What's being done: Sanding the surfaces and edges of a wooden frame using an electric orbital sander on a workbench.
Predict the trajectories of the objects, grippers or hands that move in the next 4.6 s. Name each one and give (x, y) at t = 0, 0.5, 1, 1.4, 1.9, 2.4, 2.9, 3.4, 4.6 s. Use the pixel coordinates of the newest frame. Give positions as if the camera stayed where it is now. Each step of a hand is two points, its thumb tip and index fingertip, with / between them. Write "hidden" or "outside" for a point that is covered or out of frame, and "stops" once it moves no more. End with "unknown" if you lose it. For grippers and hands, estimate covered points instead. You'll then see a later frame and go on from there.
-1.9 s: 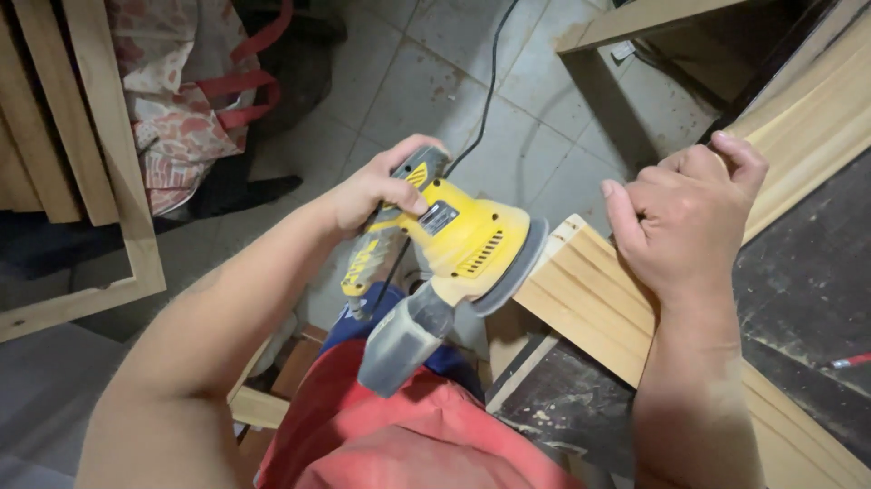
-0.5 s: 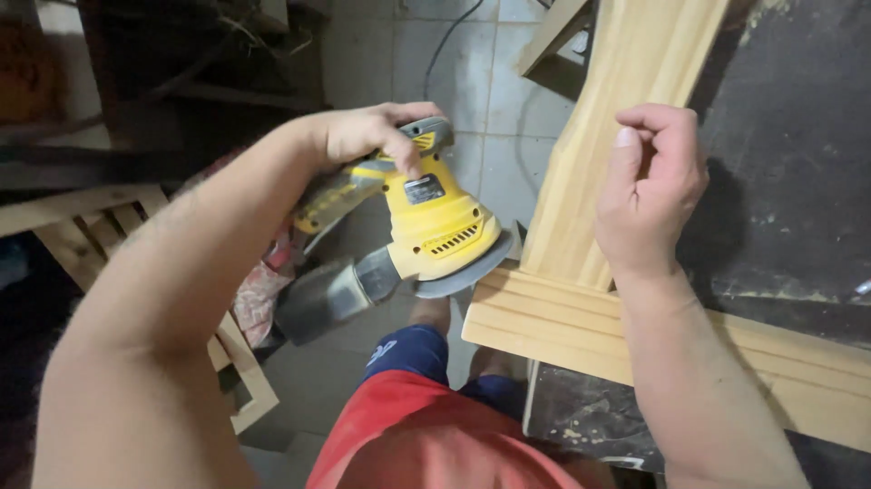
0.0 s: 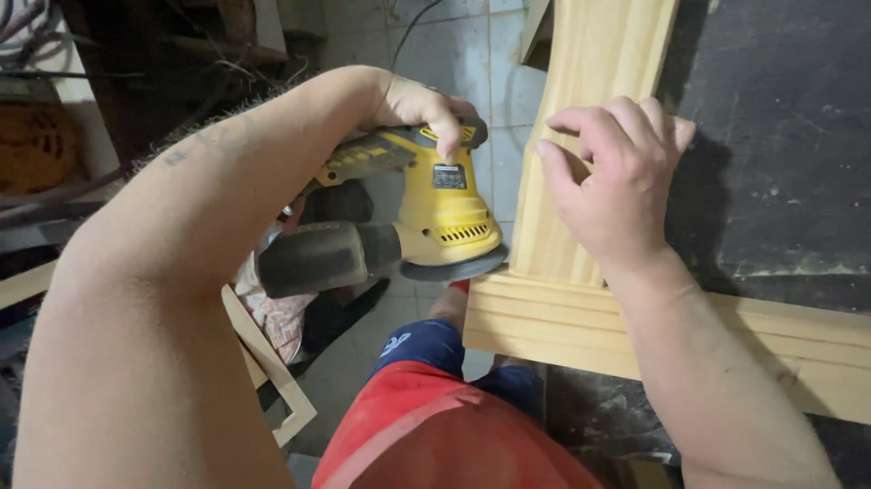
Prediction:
yellow and grey orbital sander: (438, 206) (438, 210) (428, 219) (433, 226) (419, 232) (405, 256) (436, 221) (425, 231) (419, 321)
left hand: (451, 158)/(476, 148) (443, 160)/(466, 154) (421, 172)/(447, 158) (419, 178)/(450, 161) (398, 191)/(434, 167) (366, 233)/(406, 189) (430, 175)/(457, 162) (405, 190)/(441, 170) (377, 326)/(390, 264)
right hand: (557, 134)/(558, 135) (544, 134)/(563, 134) (545, 136)/(563, 134) (549, 135)/(566, 134) (545, 136)/(568, 131) (546, 139)/(571, 135) (545, 141)/(574, 135) (548, 138)/(571, 137) (573, 139)/(593, 137)

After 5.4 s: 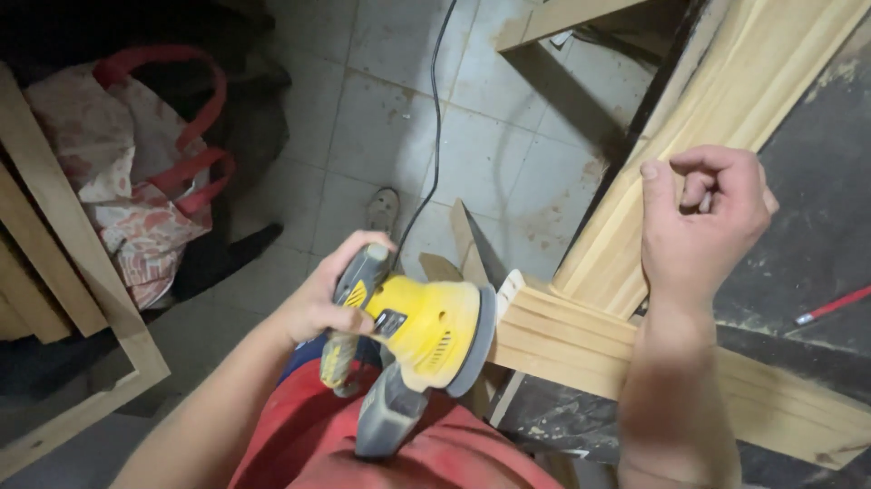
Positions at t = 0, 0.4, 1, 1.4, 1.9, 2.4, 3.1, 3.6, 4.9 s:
yellow and grey orbital sander: (415, 326) (455, 224) (466, 193) (494, 204) (494, 203) (500, 210) (373, 239) (311, 383) outside
left hand: (372, 324)/(393, 250) (445, 185)/(485, 149) (498, 143)/(504, 141) (545, 160)/(519, 172) (546, 161)/(518, 171) (551, 166)/(538, 162) (331, 216)/(393, 148) (261, 436)/(237, 364) outside
right hand: (656, 161)/(677, 169) (638, 163)/(666, 172) (625, 164)/(654, 173) (619, 163)/(654, 172) (619, 162)/(652, 171) (620, 164)/(655, 171) (635, 163)/(654, 173) unknown

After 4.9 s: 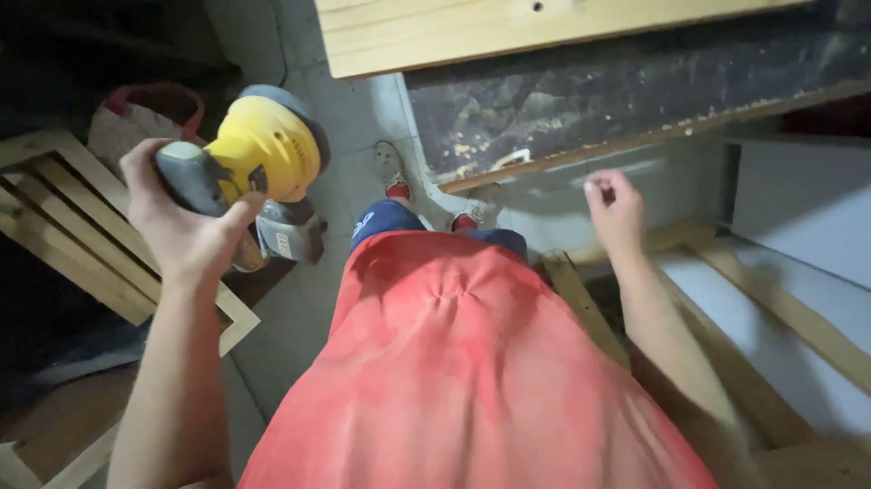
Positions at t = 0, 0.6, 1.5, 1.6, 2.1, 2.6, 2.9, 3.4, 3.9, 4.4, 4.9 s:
yellow and grey orbital sander: (249, 160) (205, 135) (279, 112) (281, 108) (271, 86) (279, 95) (265, 81) (253, 64) (250, 15) (250, 21) (258, 52)
left hand: (251, 198)/(175, 148) (218, 176)/(154, 136) (299, 164)/(238, 118) (303, 163)/(243, 113) (304, 153)/(266, 64) (313, 168)/(297, 71) (301, 149)/(288, 44) (275, 123)/(271, 24) (270, 76)/outside (269, 87)/outside (274, 126)/(282, 22)
right hand: (591, 188)/(589, 183) outside (423, 4)/outside (421, 4)/outside (419, 4)/outside (416, 3)/outside outside (413, 1)/outside outside outside (415, 3)/outside

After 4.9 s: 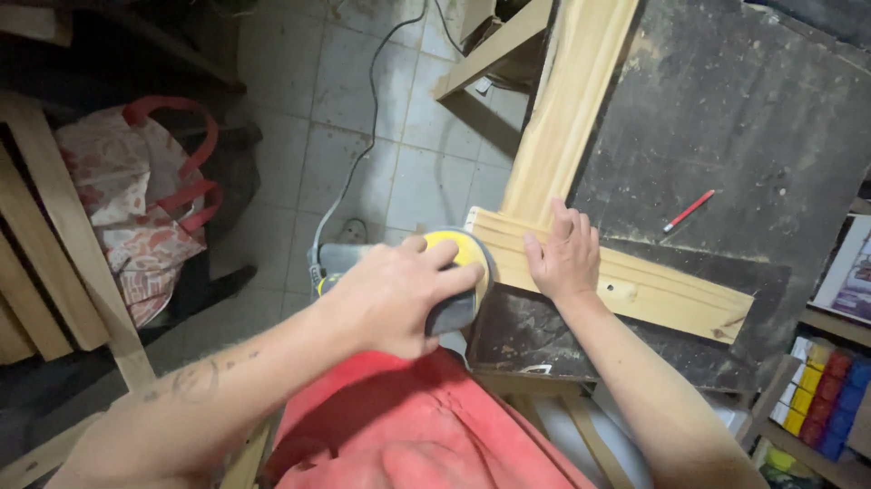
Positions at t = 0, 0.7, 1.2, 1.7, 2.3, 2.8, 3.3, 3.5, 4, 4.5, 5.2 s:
yellow and grey orbital sander: (442, 273) (451, 234) (436, 246) (428, 261) (462, 243) (477, 240) (463, 256) (468, 254) (469, 243) (455, 238) (419, 244)
left hand: (430, 339)/(479, 269) (443, 298)/(494, 236) (414, 305)/(452, 235) (409, 324)/(449, 257) (452, 300)/(502, 234) (463, 305)/(505, 234) (449, 321)/(488, 252) (455, 316)/(505, 250) (455, 305)/(504, 249) (434, 309)/(470, 240) (413, 290)/(439, 244)
right hand: (527, 239)/(555, 204) (528, 238)/(559, 202) (531, 242)/(559, 203) (537, 241)/(563, 201) (528, 234)/(558, 199) (526, 238)/(558, 200) (529, 237)/(558, 200) (527, 236)/(558, 201) (528, 236)/(557, 201) (533, 237)/(559, 200) (546, 236)/(565, 213)

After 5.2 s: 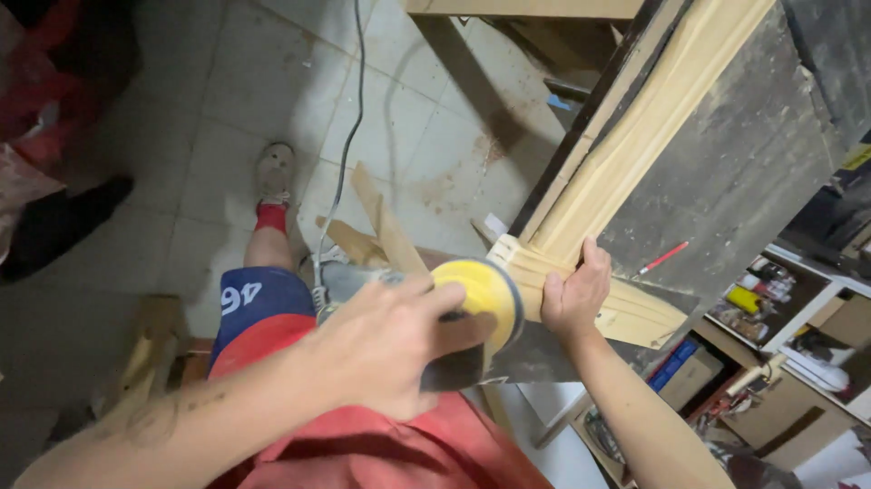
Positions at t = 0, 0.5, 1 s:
yellow and grey orbital sander: (463, 315) (482, 273) (474, 265)
left hand: (453, 378)/(493, 324) (458, 340)/(497, 277) (448, 324)/(483, 256)

